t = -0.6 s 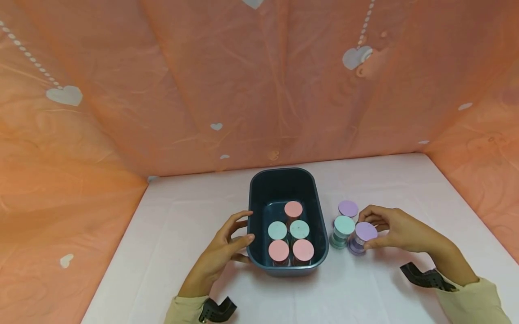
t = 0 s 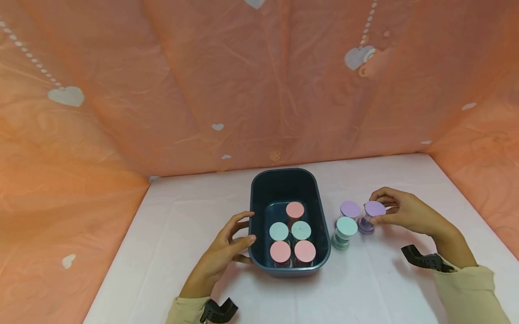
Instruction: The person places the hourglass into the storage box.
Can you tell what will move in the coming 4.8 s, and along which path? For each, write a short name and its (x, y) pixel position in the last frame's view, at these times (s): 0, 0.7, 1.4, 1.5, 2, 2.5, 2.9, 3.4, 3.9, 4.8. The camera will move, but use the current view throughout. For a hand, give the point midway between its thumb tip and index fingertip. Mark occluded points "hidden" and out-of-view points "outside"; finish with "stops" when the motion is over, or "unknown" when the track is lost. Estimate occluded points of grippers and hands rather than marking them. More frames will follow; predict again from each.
purple hourglass: (371, 217) (369, 214) (371, 207) (371, 206) (368, 208) (373, 197) (374, 195) (368, 196) (358, 196) (311, 199)
right hand: (367, 213) (366, 207) (368, 200) (368, 200) (364, 200) (369, 189) (372, 187) (368, 188) (358, 186) (307, 193)

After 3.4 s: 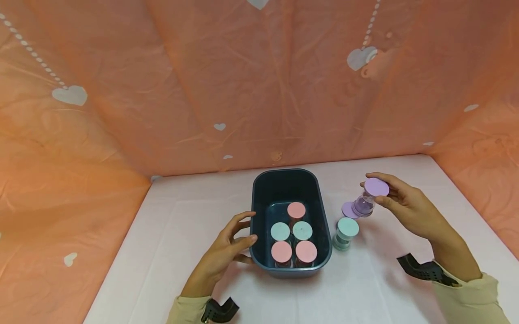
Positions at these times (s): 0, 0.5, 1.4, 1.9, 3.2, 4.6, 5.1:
purple hourglass: (370, 197) (360, 197) (313, 199) (289, 201) (280, 216) stops
right hand: (369, 189) (359, 186) (308, 193) (283, 197) (273, 214) (315, 201) (345, 208)

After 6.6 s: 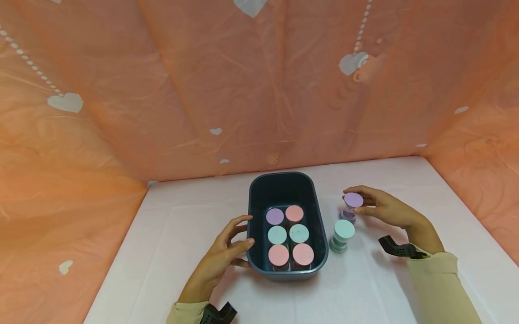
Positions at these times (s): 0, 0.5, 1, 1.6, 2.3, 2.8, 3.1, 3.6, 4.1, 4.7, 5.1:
purple hourglass: (350, 208) (350, 201) (352, 191) (342, 189) (332, 193) (321, 191) (309, 188) (292, 192) (286, 194) stops
right hand: (346, 202) (348, 194) (350, 183) (344, 179) (334, 182) (321, 181) (309, 180) (287, 186) (281, 192) (285, 194) (285, 193)

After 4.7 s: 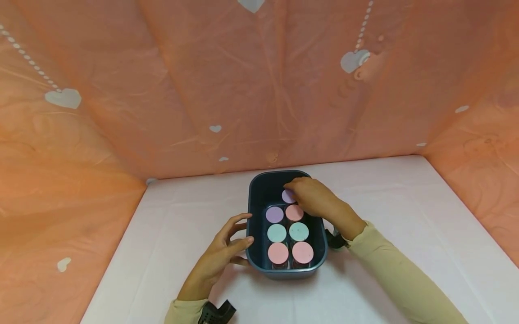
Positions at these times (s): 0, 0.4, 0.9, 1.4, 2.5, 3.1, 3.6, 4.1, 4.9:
mint green hourglass: (340, 234) (340, 234) (340, 234) (340, 234) (341, 200) (341, 197) (342, 183) (338, 183) (300, 181)
right hand: (285, 193) (285, 192) (317, 204) (336, 233) (336, 192) (336, 187) (343, 175) (340, 175) (296, 171)

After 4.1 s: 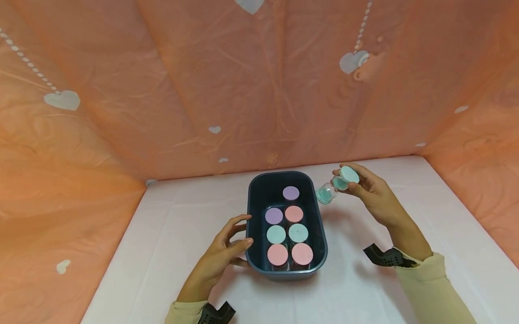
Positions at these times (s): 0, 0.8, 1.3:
mint green hourglass: (337, 184) (299, 182) (278, 188)
right hand: (339, 176) (295, 172) (268, 182)

